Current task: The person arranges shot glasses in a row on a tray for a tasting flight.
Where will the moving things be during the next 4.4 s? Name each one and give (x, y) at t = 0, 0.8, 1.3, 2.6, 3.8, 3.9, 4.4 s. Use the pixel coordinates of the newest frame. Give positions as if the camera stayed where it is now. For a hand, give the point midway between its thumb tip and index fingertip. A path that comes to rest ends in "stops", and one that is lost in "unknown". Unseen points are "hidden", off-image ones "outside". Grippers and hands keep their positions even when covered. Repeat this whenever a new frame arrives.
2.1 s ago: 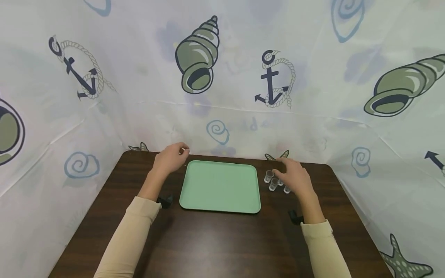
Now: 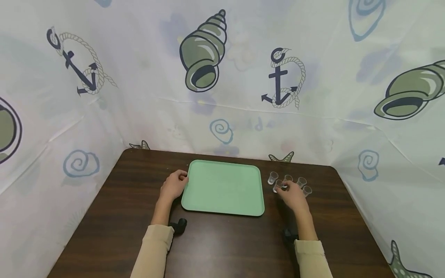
clear shot glass: (277, 186) (278, 188) (277, 187) (252, 178) (210, 181) (208, 181) (202, 180)
right hand: (273, 187) (272, 187) (270, 185) (242, 174) (200, 179) (198, 178) (194, 177)

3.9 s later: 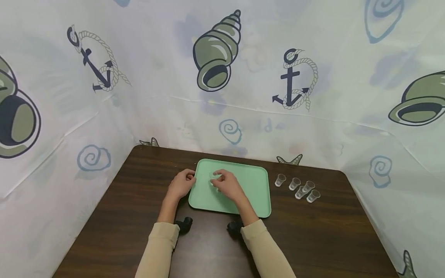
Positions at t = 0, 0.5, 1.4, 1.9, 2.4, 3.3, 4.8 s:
right hand: (206, 177) (203, 176) (221, 174) (244, 169) (265, 170) (277, 175) (273, 177)

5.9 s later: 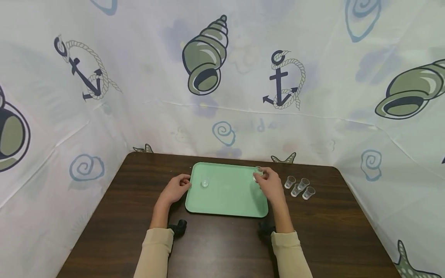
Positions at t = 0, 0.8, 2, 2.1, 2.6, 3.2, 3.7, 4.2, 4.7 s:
clear shot glass: (259, 174) (241, 176) (223, 180) (221, 180) (219, 183) (216, 183) stops
right hand: (250, 171) (231, 173) (215, 176) (214, 178) (212, 180) (209, 179) (211, 179) (219, 177) (233, 175)

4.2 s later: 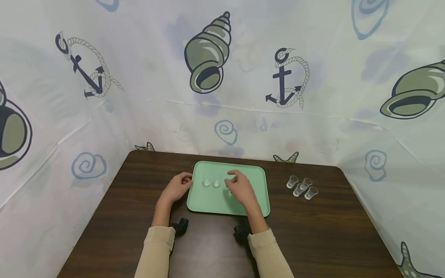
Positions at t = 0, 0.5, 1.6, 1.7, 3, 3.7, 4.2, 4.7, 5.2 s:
clear shot glass: (298, 190) (298, 190) hidden hidden (297, 189) (296, 187) (287, 181) (265, 175) (250, 176)
right hand: (221, 176) (234, 174) (286, 176) (291, 178) (293, 187) (290, 184) (282, 176) (257, 171) (241, 173)

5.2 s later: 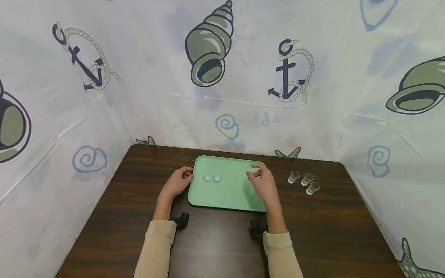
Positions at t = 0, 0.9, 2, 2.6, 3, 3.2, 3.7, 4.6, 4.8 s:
clear shot glass: (252, 172) (232, 177) (227, 176) stops
right hand: (243, 168) (224, 175) (221, 173) (237, 170) (259, 165) (268, 166) (281, 167) (287, 171) (287, 173)

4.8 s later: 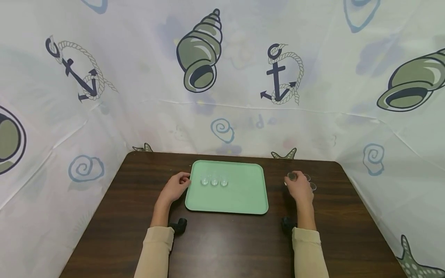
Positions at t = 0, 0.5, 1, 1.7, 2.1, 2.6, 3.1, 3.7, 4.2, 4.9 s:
clear shot glass: (290, 178) (289, 179) (288, 180) (281, 178) (274, 176) (265, 175) (253, 177) (239, 181) (235, 182) (235, 182)
right hand: (283, 174) (282, 178) (281, 179) (275, 176) (267, 174) (257, 173) (244, 174) (231, 178) stops

